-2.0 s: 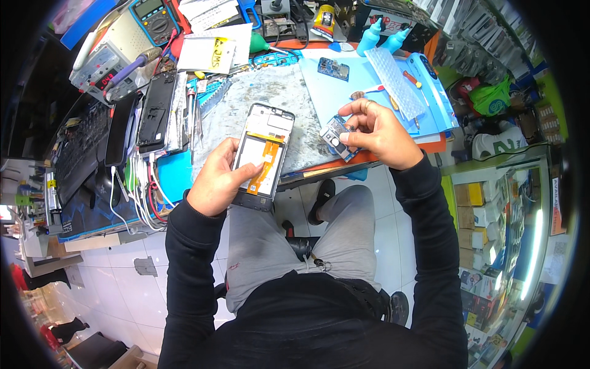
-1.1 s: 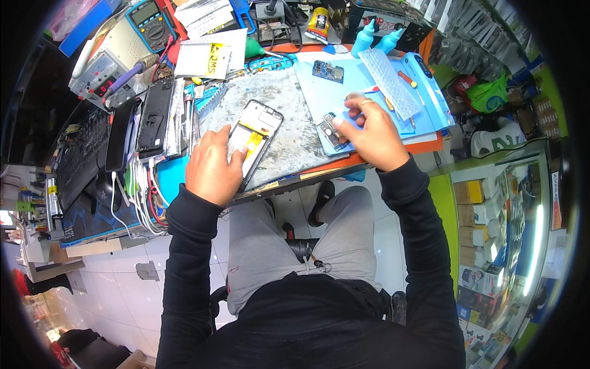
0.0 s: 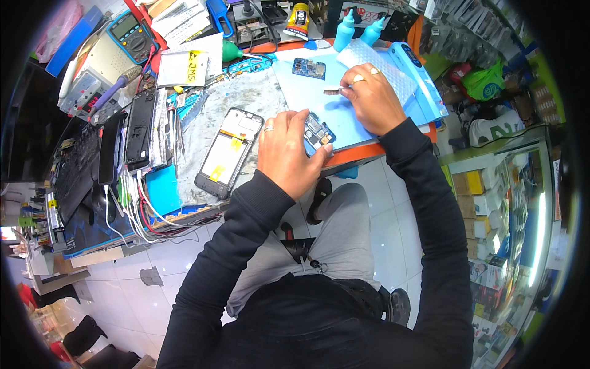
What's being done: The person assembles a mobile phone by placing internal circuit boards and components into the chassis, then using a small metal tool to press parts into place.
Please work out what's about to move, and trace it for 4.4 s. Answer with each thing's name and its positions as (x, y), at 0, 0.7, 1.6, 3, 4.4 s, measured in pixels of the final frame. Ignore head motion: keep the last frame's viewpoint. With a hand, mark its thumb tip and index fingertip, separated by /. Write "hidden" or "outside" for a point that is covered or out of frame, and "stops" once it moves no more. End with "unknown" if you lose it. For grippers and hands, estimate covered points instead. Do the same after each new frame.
blue phone motherboard with metal shields: (318, 132) (319, 134) (318, 134) (289, 225) (300, 252)
red and white toothbrush: (345, 90) (338, 127) (341, 126) (312, 199) (318, 229)
left hand: (326, 148)/(304, 113) (324, 138)/(310, 124) (327, 147)/(309, 120) (295, 216)/(294, 209) (302, 243)/(309, 237)
right hand: (346, 90)/(346, 86) (341, 122)/(343, 121) (342, 123)/(344, 122) (308, 202)/(325, 193) (317, 225)/(331, 219)

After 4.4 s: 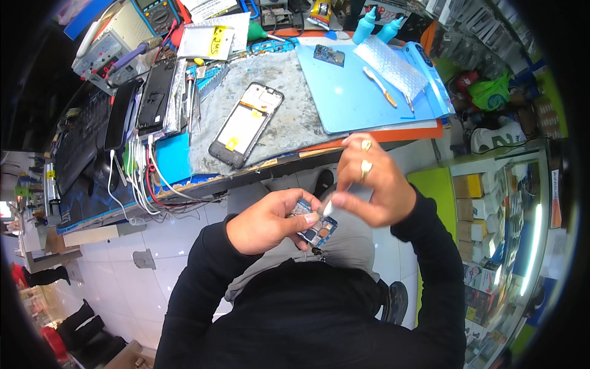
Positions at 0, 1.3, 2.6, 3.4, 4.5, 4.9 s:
blue phone motherboard with metal shields: (313, 223) (313, 215) (315, 223) (305, 205) (320, 182) (319, 140)
red and white toothbrush: (336, 197) (331, 188) (341, 182) (369, 97) stops
left hand: (317, 215)/(321, 211) (317, 209)/(316, 205) (317, 214)/(320, 210) (305, 202)/(311, 186) (310, 178)/(328, 158) (289, 153)/(318, 139)
right hand: (334, 196)/(348, 190) (325, 199)/(339, 193) (336, 186)/(350, 183) (374, 103)/(372, 94) (299, 213)/(311, 163) (298, 163)/(310, 124)

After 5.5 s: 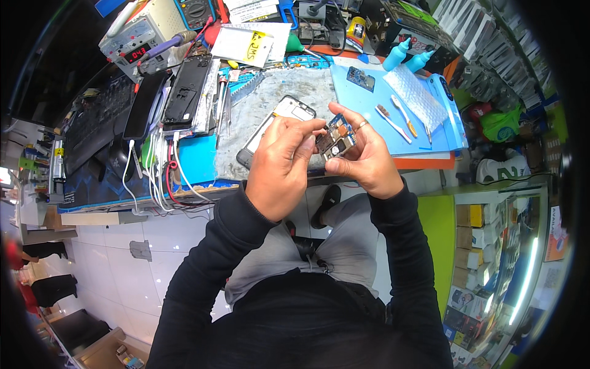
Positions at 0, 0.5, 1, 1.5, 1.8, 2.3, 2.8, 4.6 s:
open phone chassis with battery: (273, 124) (280, 130) (283, 129) (283, 144) (298, 193) (299, 225) (299, 232) (299, 237)
blue phone motherboard with metal shields: (336, 137) (331, 111) (311, 103) (304, 109) (310, 148) (305, 193) (304, 202) (303, 204)
left hand: (310, 140)/(323, 125) (285, 140)/(263, 109) (294, 145)/(264, 111) (291, 153)/(287, 135) (308, 208)/(304, 172) (308, 234)/(305, 201) (308, 242)/(305, 207) (301, 232)/(304, 211)
right hand: (326, 163)/(331, 106) (325, 133)/(340, 106) (307, 117)/(321, 89) (319, 111)/(318, 94) (329, 147)/(327, 130) (324, 191)/(320, 174) (326, 199)/(322, 185) (320, 207)/(322, 188)

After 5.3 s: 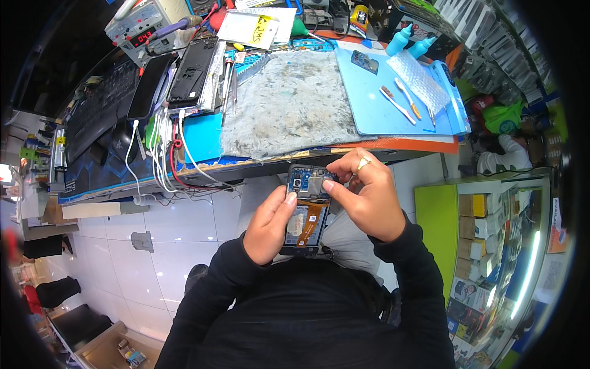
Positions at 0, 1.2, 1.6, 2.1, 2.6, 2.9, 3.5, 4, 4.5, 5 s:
open phone chassis with battery: (305, 213) (305, 215) (304, 214) (307, 221) (310, 223) (310, 223) (308, 234) (303, 255) (299, 256) (299, 258)
blue phone motherboard with metal shields: (310, 183) (308, 187) (307, 186) (311, 195) (312, 199) (313, 198) (312, 211) (305, 235) (302, 239) (303, 242)
left hand: (292, 196)/(310, 188) (292, 201)/(307, 192) (292, 200)/(307, 191) (296, 207)/(308, 199) (300, 211)/(309, 202) (300, 210)/(311, 203) (296, 220)/(308, 214) (290, 239)/(304, 235) (280, 232)/(296, 240) (285, 227)/(288, 246)
right hand: (331, 186)/(332, 171) (332, 181)/(334, 174) (333, 181)/(334, 173) (323, 191)/(324, 180) (322, 194)/(322, 187) (324, 192)/(323, 184) (323, 205)/(318, 197) (316, 232)/(308, 226) (308, 237)/(308, 219) (306, 244)/(305, 233)

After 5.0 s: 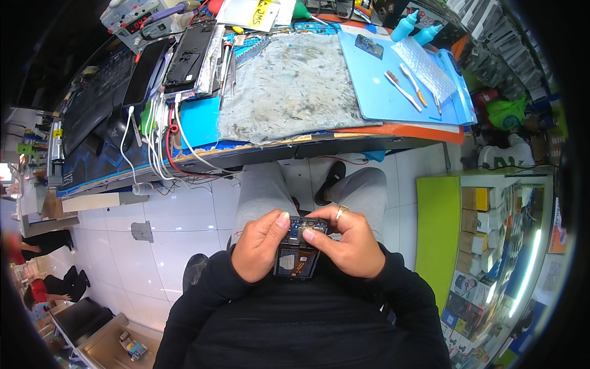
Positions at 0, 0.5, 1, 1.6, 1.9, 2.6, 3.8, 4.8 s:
open phone chassis with battery: (300, 248) (302, 245) (303, 244) (303, 243) (303, 241) (292, 99) (287, 107) (287, 105)
blue phone motherboard with metal shields: (303, 231) (306, 224) (309, 222) (309, 220) (309, 218) (319, 84) (313, 99) (314, 99)
red and white toothbrush: (405, 92) (405, 92) (405, 92) (405, 92) (405, 92) (405, 92) (364, 70) (378, 79)
left hand: (285, 215)/(288, 235) (295, 241)/(303, 221) (290, 233)/(303, 219) (290, 232)/(304, 219) (290, 229)/(303, 216) (288, 132)/(292, 78) (303, 139)/(303, 98) (305, 138)/(305, 100)
right hand: (307, 233)/(306, 221) (312, 227)/(310, 213) (311, 225)/(310, 206) (308, 227)/(306, 206) (311, 226)/(307, 201) (316, 95)/(333, 76) (371, 69)/(369, 64) (381, 82)/(377, 74)

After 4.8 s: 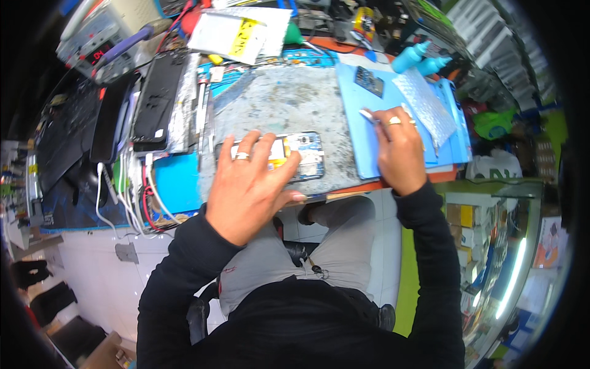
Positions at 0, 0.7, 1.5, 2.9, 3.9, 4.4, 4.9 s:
red and white toothbrush: (374, 120) (384, 135) stops
bubble wrap pouch: (427, 105) (422, 104) (413, 106) stops
thin metal tool: hidden hidden hidden (274, 25) (389, 120) (353, 115) (349, 126)
left hand: (294, 198)/(294, 157) (290, 195)/(288, 154) (297, 193)/(293, 154) (300, 192)/(294, 154) (296, 195)/(304, 157) stops
right hand: (378, 126)/(375, 117) (441, 140)/(440, 136) (425, 127)/(429, 126) (225, 45)/(234, 35) (355, 74)/(358, 50) (321, 117)/(321, 120) (313, 130)/(314, 135)

